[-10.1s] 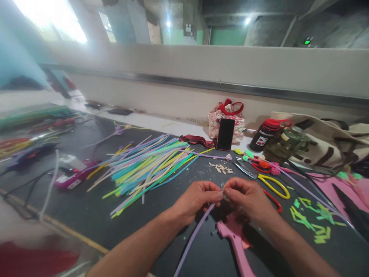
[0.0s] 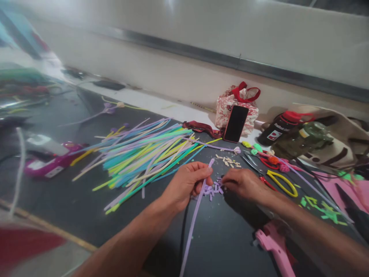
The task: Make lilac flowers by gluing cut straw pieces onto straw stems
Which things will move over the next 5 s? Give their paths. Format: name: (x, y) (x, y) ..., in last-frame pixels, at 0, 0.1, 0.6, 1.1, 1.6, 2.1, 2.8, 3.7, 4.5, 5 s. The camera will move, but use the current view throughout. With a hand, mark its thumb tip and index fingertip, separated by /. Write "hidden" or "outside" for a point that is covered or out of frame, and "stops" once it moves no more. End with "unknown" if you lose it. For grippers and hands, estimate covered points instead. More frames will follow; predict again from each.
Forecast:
long lilac straw stem: (194, 219) (193, 216) (188, 215) (188, 215) (190, 217) (195, 217) (208, 216) (203, 214) (199, 218) (197, 217)
small cut lilac straw piece: hidden hidden hidden hidden hidden (225, 184) (219, 178) (228, 176) (228, 179) (227, 179)
left hand: (213, 169)/(209, 178) (209, 164)/(206, 174) (202, 157)/(199, 167) (203, 160)/(201, 167) (205, 162)/(202, 170) (214, 170)/(210, 179) (220, 176)/(214, 180) (220, 177)/(215, 185) (225, 184)/(219, 190) (225, 187)/(221, 190)
right hand: (226, 184)/(221, 186) (223, 185)/(219, 187) (224, 185)/(221, 185) (230, 199)/(228, 203) (223, 188)/(218, 191) (229, 187)/(227, 188) (224, 181)/(221, 185) (228, 175)/(229, 178) (232, 179)/(234, 183) (231, 177)/(232, 182)

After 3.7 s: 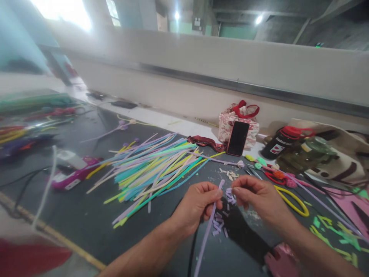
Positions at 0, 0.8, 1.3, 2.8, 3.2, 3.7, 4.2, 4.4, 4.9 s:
long lilac straw stem: (208, 229) (204, 234) (203, 233) (209, 227) (205, 227) (194, 241) stops
small cut lilac straw piece: (232, 190) (232, 194) (230, 193) (225, 195) (234, 196) (237, 201) (237, 203) stops
left hand: (224, 191)/(219, 199) (229, 199)/(223, 204) (229, 202)/(225, 205) (227, 196)/(217, 200) (226, 195)/(219, 201) (233, 210)/(226, 213) (234, 212)/(227, 215) stops
right hand: (231, 190)/(233, 192) (235, 193)/(237, 198) (234, 191)/(236, 197) (226, 194)/(225, 199) (236, 194)/(237, 200) (243, 199)/(247, 208) (242, 202)/(247, 210) (240, 201)/(244, 208) (239, 202)/(243, 209)

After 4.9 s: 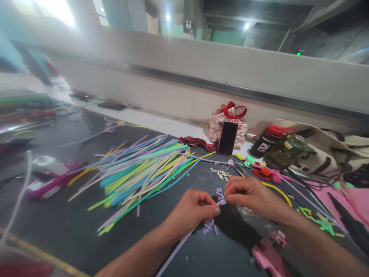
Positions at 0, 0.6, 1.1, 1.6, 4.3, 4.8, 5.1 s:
long lilac straw stem: (184, 240) (188, 231) (201, 225) (196, 232) (191, 236) stops
small cut lilac straw piece: (223, 202) (219, 193) (213, 186) (218, 192) (220, 189) stops
left hand: (221, 211)/(216, 215) (217, 200)/(213, 207) (213, 195)/(213, 206) (217, 200)/(214, 213) (217, 202)/(216, 207) stops
right hand: (226, 199)/(230, 206) (233, 180)/(229, 190) (223, 204)/(224, 207) (215, 203)/(215, 202) unknown

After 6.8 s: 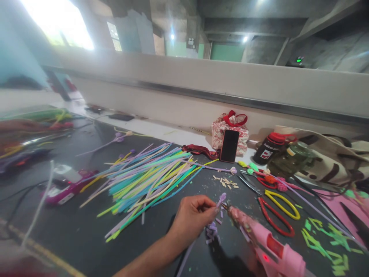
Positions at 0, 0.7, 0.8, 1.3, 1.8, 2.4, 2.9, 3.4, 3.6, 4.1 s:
long lilac straw stem: (191, 246) (191, 246) (191, 246) (190, 246) (190, 246) (192, 243) (186, 247) (182, 247) stops
pink hot glue gun: (265, 242) (268, 239) (269, 240) (270, 239) (269, 242) (270, 255) (274, 276) outside stops
small cut lilac straw piece: (223, 198) (222, 197) (222, 197) (222, 198) (222, 198) (222, 196) (214, 184) (216, 186) stops
left hand: (217, 211)/(217, 216) (217, 212)/(217, 216) (216, 211)/(217, 216) (216, 212)/(217, 216) (217, 212)/(217, 216) (219, 208)/(216, 213) (214, 198)/(210, 202) (215, 198)/(211, 203) stops
right hand: (235, 212)/(228, 217) (235, 210)/(226, 215) (235, 210)/(225, 217) (231, 203)/(228, 214) (233, 207)/(217, 218) (263, 270)/(249, 245) outside/(280, 269) (268, 250)/(255, 244) (233, 218)/(227, 224) (223, 206)/(221, 210)

